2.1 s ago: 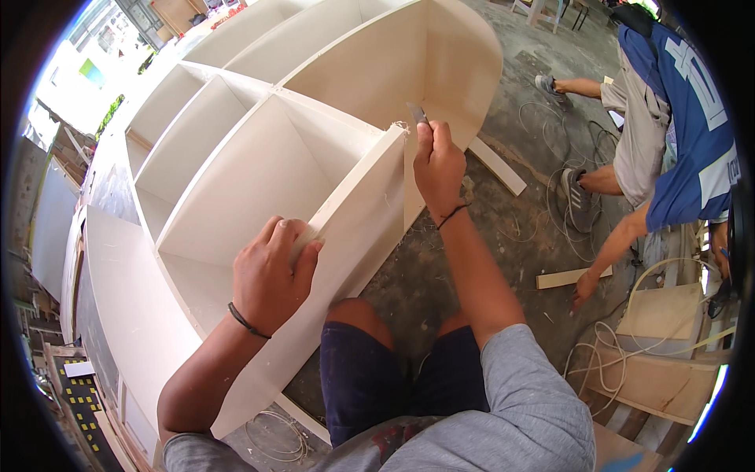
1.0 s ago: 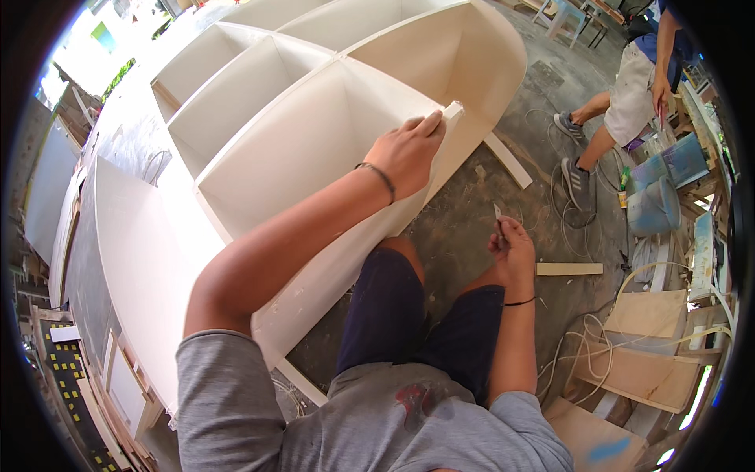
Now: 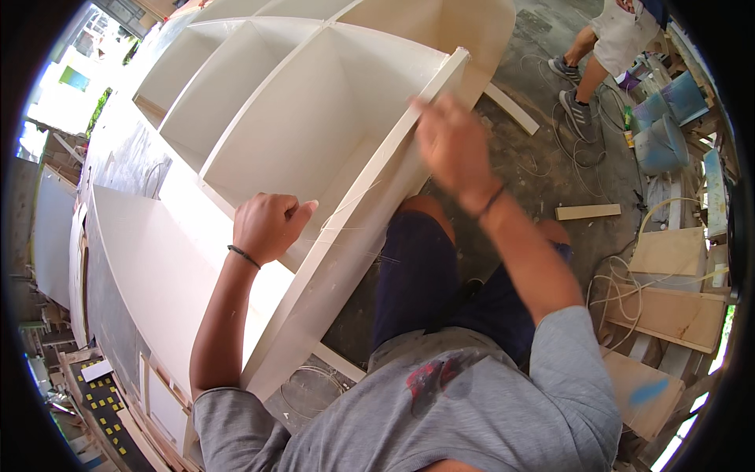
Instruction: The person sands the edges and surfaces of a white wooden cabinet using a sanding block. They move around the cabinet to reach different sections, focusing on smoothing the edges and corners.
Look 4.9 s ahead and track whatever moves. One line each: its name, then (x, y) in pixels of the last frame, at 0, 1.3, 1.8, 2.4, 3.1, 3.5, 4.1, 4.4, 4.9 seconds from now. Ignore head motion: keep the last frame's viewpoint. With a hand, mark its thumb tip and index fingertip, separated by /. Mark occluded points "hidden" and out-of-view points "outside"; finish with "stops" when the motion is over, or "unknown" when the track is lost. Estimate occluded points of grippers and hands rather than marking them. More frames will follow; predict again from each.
small flat metal scraper blade: hidden (476, 186) (476, 185) (477, 185) (479, 191) (482, 192) (485, 192) stops
left hand: (308, 205)/(279, 232) (295, 201)/(272, 216) (291, 201)/(271, 220) (293, 206)/(268, 221) (292, 202)/(266, 218) (285, 197)/(259, 214) (288, 198)/(261, 215) (294, 201)/(267, 218) (293, 206)/(269, 223)
right hand: (423, 123)/(411, 102) (476, 197)/(473, 177) (476, 195)/(473, 178) (478, 196)/(476, 183) (479, 200)/(479, 189) (482, 200)/(480, 188) (484, 199)/(484, 189) stops

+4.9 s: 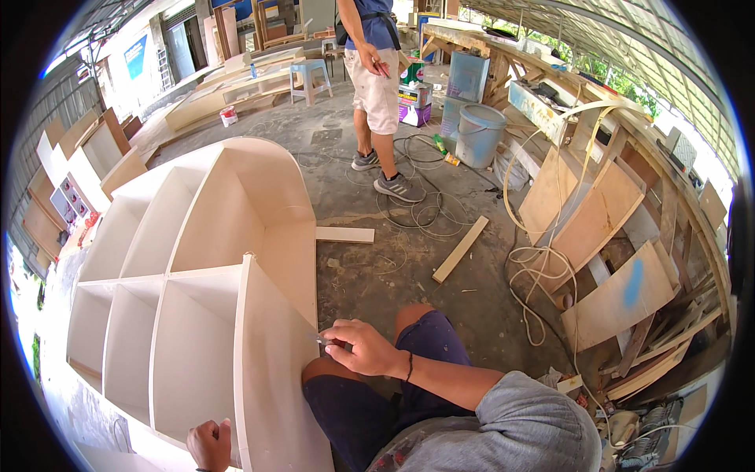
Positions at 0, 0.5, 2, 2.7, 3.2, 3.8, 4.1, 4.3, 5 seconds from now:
small flat metal scraper blade: (329, 342) (327, 341) (333, 342) (332, 310) (334, 327) (328, 331) (252, 277) (240, 294) (247, 458)
left hand: (224, 424)/(216, 442) (223, 423)/(215, 441) (209, 422)/(204, 438) (234, 426)/(224, 415) (236, 360)/(227, 344) (250, 414)/(234, 386) (250, 436)/(242, 420) (225, 423)/(239, 422) (218, 418)/(217, 424)
right hand: (330, 348)/(325, 338) (329, 346)/(324, 337) (336, 350)/(331, 340) (332, 324)/(328, 320) (332, 336)/(332, 333) (332, 347)/(327, 337) (265, 290)/(255, 280) (253, 308)/(237, 296) (266, 438)/(235, 441)

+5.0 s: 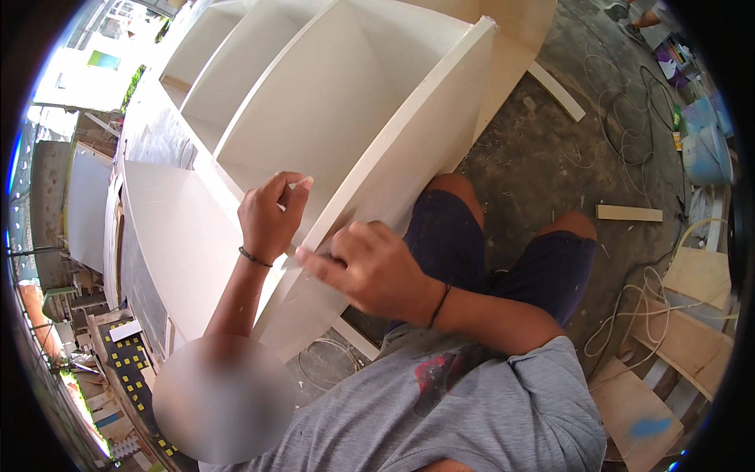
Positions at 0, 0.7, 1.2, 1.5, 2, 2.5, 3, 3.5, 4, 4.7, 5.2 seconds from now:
small flat metal scraper blade: (309, 258) (303, 249) (300, 244) (409, 103) hidden hidden hidden hidden (294, 264) (395, 125) (346, 191)
left hand: (306, 180)/(300, 185) (301, 182)/(295, 195) (304, 178)/(299, 192) (301, 180)/(296, 195) (299, 179)/(293, 195) (299, 178)/(294, 196) (299, 181)/(294, 198) (300, 180)/(296, 196) (294, 178)/(290, 198) stops
right hand: (353, 245)/(311, 231) (396, 171)/(371, 136) (338, 257)/(309, 237) (415, 150)/(397, 116) (400, 165)/(376, 131) (363, 229)/(317, 222) (421, 144)/(388, 115) (415, 163)/(377, 131) (352, 247)/(313, 228) (411, 161)/(389, 127) (380, 197)/(353, 174)

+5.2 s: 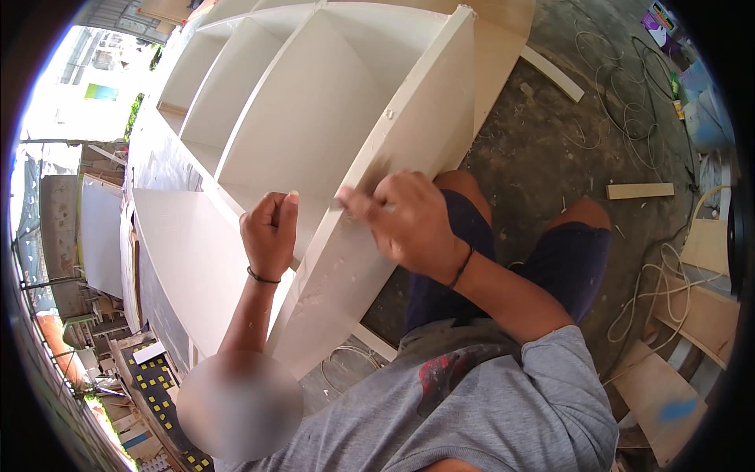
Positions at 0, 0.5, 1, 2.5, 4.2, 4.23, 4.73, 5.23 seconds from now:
small flat metal scraper blade: (341, 202) hidden hidden (388, 130) hidden hidden hidden hidden
right hand: (377, 203)/(345, 185) (410, 146)/(389, 112) (379, 204)/(346, 179) (401, 166)/(379, 132) (408, 156)/(386, 122) (403, 164)/(378, 135) (400, 171)/(375, 145) (435, 122)/(395, 95)

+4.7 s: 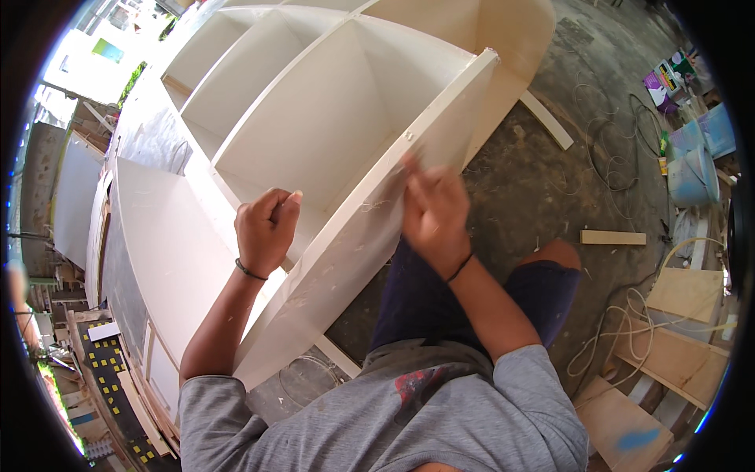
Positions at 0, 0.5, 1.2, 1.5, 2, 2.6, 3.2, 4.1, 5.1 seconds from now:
left hand: (293, 195)/(288, 212) (298, 194)/(292, 211) (294, 195)/(289, 213) (295, 194)/(289, 212) (295, 194)/(290, 213) (295, 192)/(288, 211) (293, 194)/(287, 212) (334, 194)/(338, 184) (316, 248)/(312, 239)
right hand: (403, 189)/(389, 161) (445, 151)/(416, 118) (417, 178)/(389, 141) (395, 212)/(355, 181) (418, 180)/(390, 144) (426, 175)/(397, 137) (408, 187)/(387, 154) (402, 194)/(386, 161) (515, 176)/(518, 158)

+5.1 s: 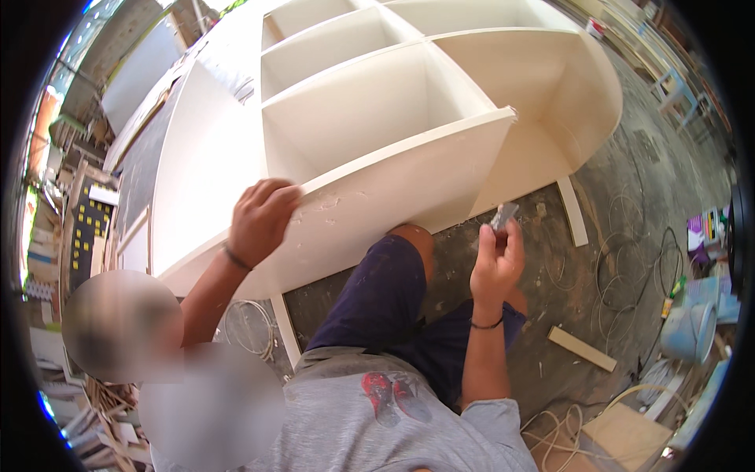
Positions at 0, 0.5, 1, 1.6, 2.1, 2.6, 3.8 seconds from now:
small flat metal scraper blade: (503, 219) (531, 119) (493, 97) (486, 101) (422, 195) (303, 290) (363, 159)
left hand: (294, 202)/(295, 193) (273, 223)/(254, 221) (269, 221)/(257, 222) (178, 282)/(171, 277) (176, 289)/(172, 279) (172, 288)/(169, 273) (175, 272)/(167, 270)
right hand: (487, 227)/(497, 213) (525, 131)/(527, 117) (488, 96)/(492, 84) (481, 99)/(490, 85) (416, 194)/(434, 169) (293, 285)/(308, 267) (356, 190)/(354, 161)

